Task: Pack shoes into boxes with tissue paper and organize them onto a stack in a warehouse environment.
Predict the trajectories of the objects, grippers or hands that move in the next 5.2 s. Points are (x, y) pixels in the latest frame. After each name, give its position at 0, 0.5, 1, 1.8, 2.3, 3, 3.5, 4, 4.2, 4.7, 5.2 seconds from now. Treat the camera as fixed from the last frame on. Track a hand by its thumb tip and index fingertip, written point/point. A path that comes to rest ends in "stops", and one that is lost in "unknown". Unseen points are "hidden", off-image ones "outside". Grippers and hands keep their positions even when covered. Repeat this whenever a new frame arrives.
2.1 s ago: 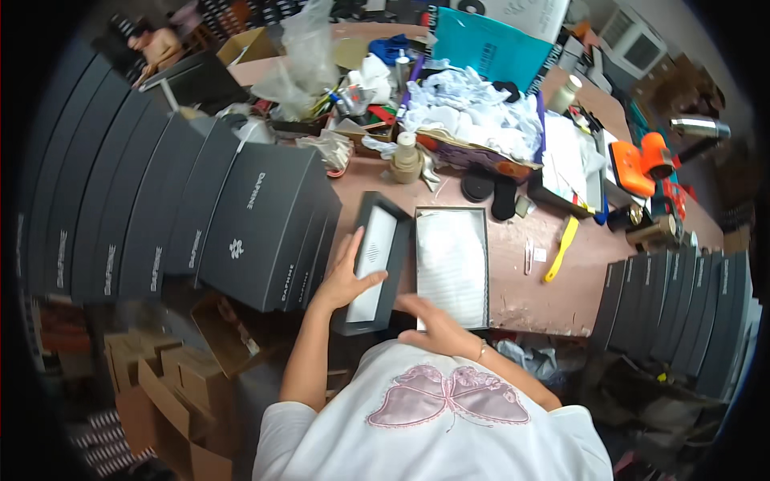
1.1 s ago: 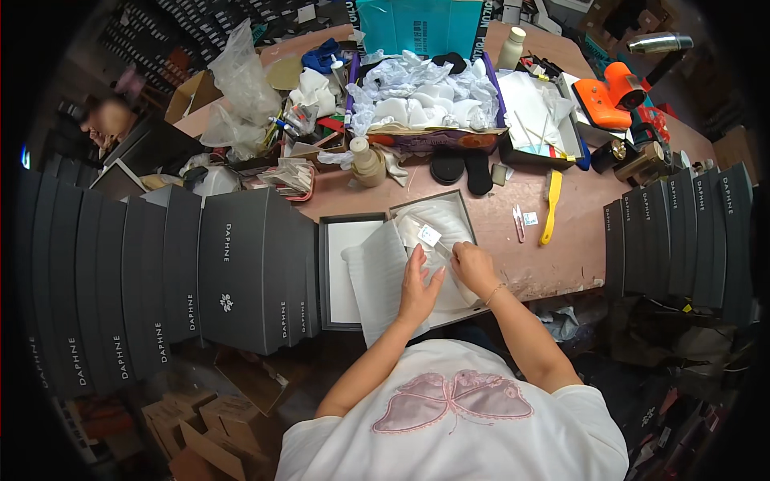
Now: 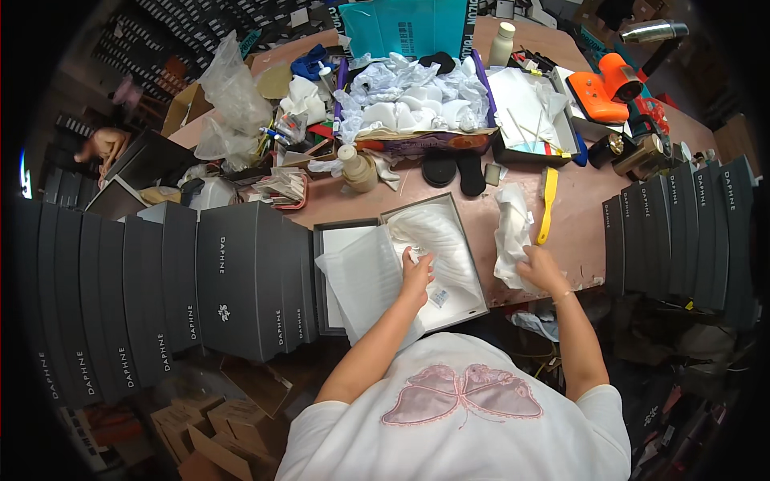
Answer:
white ribbed foam liner: (373, 279) (383, 274) (381, 273) (366, 271) (353, 275) stops
cream satin high-heeled shoe: hidden hidden (424, 244) (424, 244) (414, 234) (406, 241) (432, 237) (467, 251) (410, 318) (409, 298) (413, 301)
white translucent shoe bag: hidden hidden (423, 245) (423, 245) (412, 236) (406, 242) (411, 211) (423, 263) (419, 253) stops
white translucent shoe bag: (513, 237) (520, 254) stops
small white paper tags: (419, 256) (415, 265) (410, 277) (410, 277) (410, 277) (410, 277) (410, 277) hidden hidden hidden hidden
crumpled white tissue wad: hidden hidden hidden hidden hidden hidden hidden (495, 271) (468, 272) (408, 274) hidden
left hand: (430, 256)/(412, 248) (425, 271)/(414, 267) (404, 306)/(389, 284) (386, 259)/(370, 243) (422, 274)/(402, 256) (373, 240)/(400, 229) (324, 144)/(350, 134) (416, 251)/(431, 260) (421, 287)/(442, 298) (414, 298)/(412, 282) (419, 308)/(403, 286)
right hand: (519, 266)/(519, 258) (460, 265)/(456, 258) (475, 325)/(466, 328) (450, 253)/(452, 242) (428, 238)/(426, 207) (438, 306)/(434, 264) (485, 299)/(464, 266) (506, 293)/(495, 275) (474, 283)/(451, 272) (414, 277)/(412, 262) (412, 293)/(415, 276)

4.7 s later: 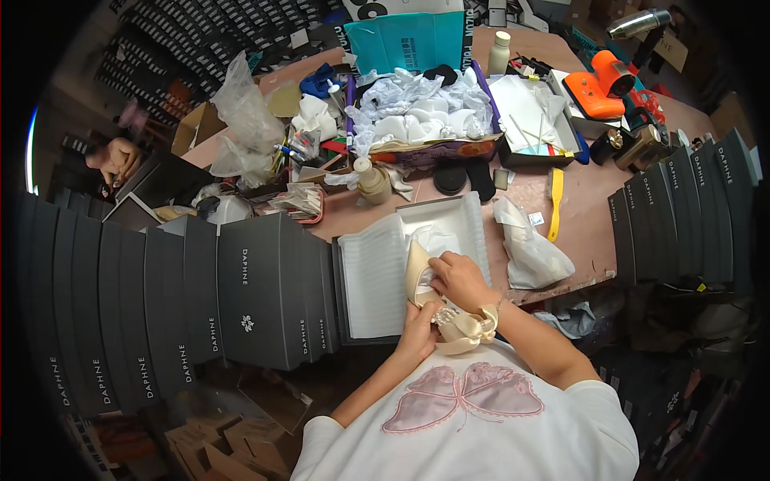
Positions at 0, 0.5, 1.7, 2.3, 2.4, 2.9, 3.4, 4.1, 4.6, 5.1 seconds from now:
cream satin high-heeled shoe: (433, 297) (438, 299) (434, 306) (430, 302) (429, 307) (426, 317) (427, 319) (440, 319) (437, 304) (425, 286)
white foam toe insert: hidden (424, 283) hidden (445, 221) stops
crumpled white tissue wad: (430, 277) hidden (437, 220) stops
left hand: (436, 300)/(433, 285) (442, 309)/(425, 289) (414, 299)/(433, 290) (389, 293)/(422, 280) (387, 293)/(419, 283) (388, 255)/(408, 263) (385, 264)/(402, 267) (413, 262)/(425, 262) (425, 295)/(437, 289) (404, 285)/(423, 271)
right hand: (435, 280)/(433, 265) (435, 294)/(437, 278) (425, 298)/(426, 293) (403, 303)/(411, 290) (394, 290)/(405, 298) (387, 303)/(393, 288) (392, 320)/(399, 310) (424, 292)/(423, 278) (451, 256)/(447, 247) (438, 280)/(438, 268)

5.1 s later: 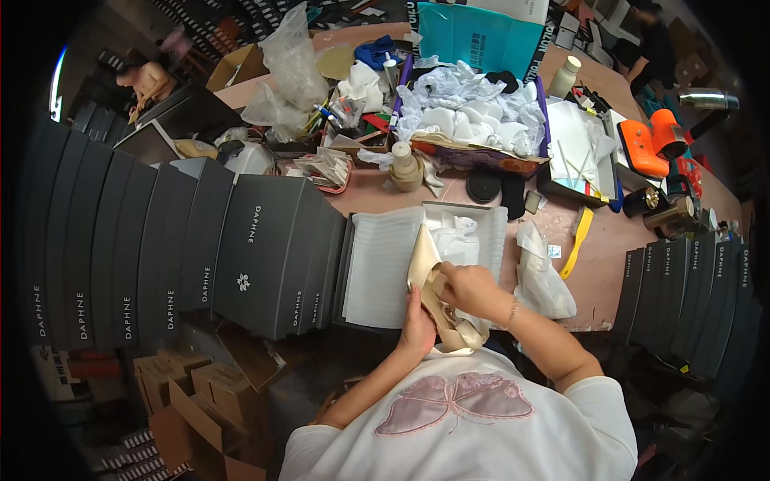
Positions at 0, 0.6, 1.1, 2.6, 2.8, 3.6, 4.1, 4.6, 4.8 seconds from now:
cream satin high-heeled shoe: (434, 295) (436, 291) (422, 287) (449, 305) (454, 307) (428, 285) (469, 304) (492, 271) (487, 274)
cream satin high-heeled shoe: (540, 275) (540, 275) (540, 275) (540, 275) (540, 275) (540, 275) (540, 275) (529, 270) (481, 249)
white translucent shoe bag: (540, 275) (540, 275) (540, 275) (540, 275) (540, 275) (540, 275) (540, 275) (530, 270) (481, 249)
white foam toe insert: (466, 225) (466, 225) (423, 279) (439, 279) (436, 277) (424, 269) (452, 278) hidden hidden
crumpled white tissue wad: (460, 226) (460, 226) (460, 226) (460, 226) (460, 226) (464, 212) (469, 276) hidden hidden
left hand: (410, 284)/(432, 274) (426, 290)/(425, 277) (415, 281)/(433, 284) (423, 280)/(449, 282) (437, 286)/(450, 283) (410, 274)/(432, 276) (449, 289)/(462, 295) (469, 292)/(457, 257) (480, 300)/(467, 270)
right hand: (446, 288)/(449, 276) (434, 281)/(433, 274) (455, 231)/(453, 227) (456, 291)/(445, 271) (449, 270)/(442, 242) (468, 219)/(472, 206) (457, 282)/(472, 257) (528, 289)/(536, 283) (480, 283)/(483, 270)

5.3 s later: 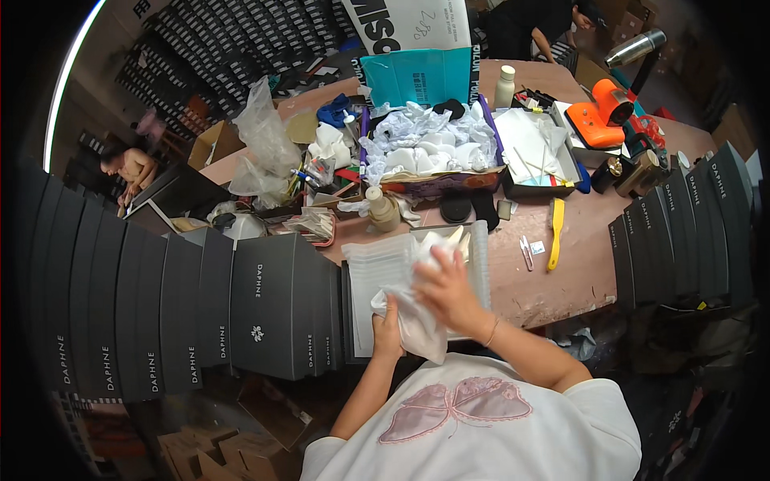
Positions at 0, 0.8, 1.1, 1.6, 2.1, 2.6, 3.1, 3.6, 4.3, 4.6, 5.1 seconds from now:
cream satin high-heeled shoe: (417, 304) (437, 299) (449, 239) (415, 335) (415, 341) (424, 338) (420, 326) (420, 340) (425, 341) (414, 340) (412, 330)
white translucent shoe bag: (417, 304) (357, 295) (373, 243) (348, 270) stops
white foam toe insert: hidden hidden hidden hidden (403, 321) hidden hidden hidden (423, 259) (423, 259) (427, 299)
crumpled white tissue wad: hidden (463, 299) (487, 258) (424, 310) (433, 290) (442, 270) stops
left hand: (390, 294)/(398, 285) (285, 289)/(304, 279) (388, 289)/(382, 277) (403, 301)/(438, 314) (386, 320)/(417, 314) (395, 317)/(423, 311) (388, 313)/(415, 305) (382, 292)/(397, 293) (387, 297)/(398, 292) (366, 302)/(391, 287) (375, 321)/(404, 307)
right hand: (422, 303)/(414, 284) (475, 300)/(473, 288) (493, 269)/(492, 264) (433, 303)/(431, 283) (437, 325)/(435, 314) (421, 327)/(423, 323) (406, 335)/(412, 328) (385, 333)/(394, 319) (394, 342)/(396, 331) (430, 294)/(432, 288) (442, 286)/(436, 284)

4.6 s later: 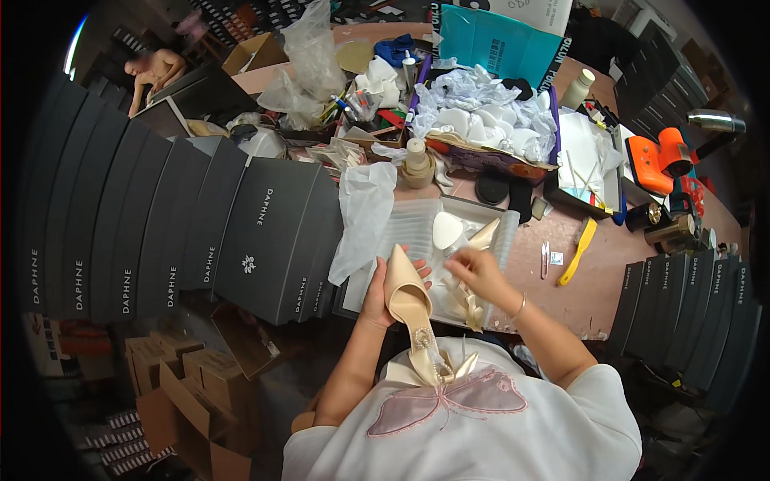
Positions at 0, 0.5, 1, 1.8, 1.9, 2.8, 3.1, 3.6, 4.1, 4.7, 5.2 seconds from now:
cream satin high-heeled shoe: (474, 263) (474, 263) (474, 263) (474, 263) (474, 263) (474, 263) (474, 263) (474, 263) (489, 261) (504, 265) (504, 267)
cream satin high-heeled shoe: (415, 315) (415, 303) (420, 305) (417, 312) (416, 311) (415, 311) (437, 312) (524, 290) (521, 284) (506, 287) (505, 287)
white foam toe insert: (446, 230) (441, 274) (420, 295) (413, 292) (411, 289) (409, 284) hidden hidden hidden hidden hidden
crumpled white tissue wad: (463, 247) (463, 247) (463, 247) (470, 249) (471, 243) (423, 293) (433, 287) hidden hidden hidden hidden
left hand: (376, 257)/(406, 248) (379, 281)/(412, 273) (404, 282)/(421, 280) (412, 291)/(431, 297) (409, 288)/(430, 297) (401, 287)/(424, 285) (424, 288)/(440, 288) (458, 270)/(450, 255) (454, 278)/(450, 269) (448, 287)/(460, 274) (441, 283)/(440, 254)
right hand: (445, 270)/(447, 263) (460, 266)/(455, 262) (434, 309)/(438, 304) (467, 240)/(475, 229) (464, 242)/(473, 231) (432, 305)/(436, 295) (436, 301)/(445, 297) (525, 266)/(546, 238) (512, 295)/(511, 289) (498, 312)/(497, 289) (497, 311)/(506, 282)

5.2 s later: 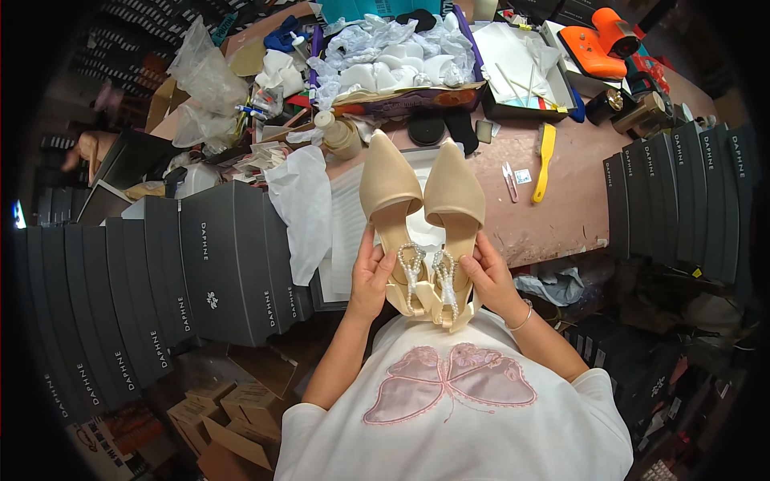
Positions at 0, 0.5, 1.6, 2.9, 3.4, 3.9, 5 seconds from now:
cream satin high-heeled shoe: (396, 225) (415, 238) (387, 245) (408, 237) (455, 246) (456, 272) (370, 273)
cream satin high-heeled shoe: (455, 232) (440, 288) (445, 228) (497, 214) stops
white translucent shoe bag: (301, 208) (301, 208) (301, 208) (301, 208) (311, 210) (301, 180) (391, 247)
left hand: (391, 250)/(382, 220) (411, 271)/(413, 245) (395, 265)/(393, 248) (426, 250)/(430, 245) (280, 183)/(277, 159) (336, 237)/(332, 238) (417, 355)/(432, 344)
right hand: (462, 259)/(464, 223) (461, 270)/(443, 243) (452, 261)/(447, 254) (488, 182)/(484, 175) (490, 289)/(462, 254) (528, 270)/(437, 244) (384, 263)/(372, 248)

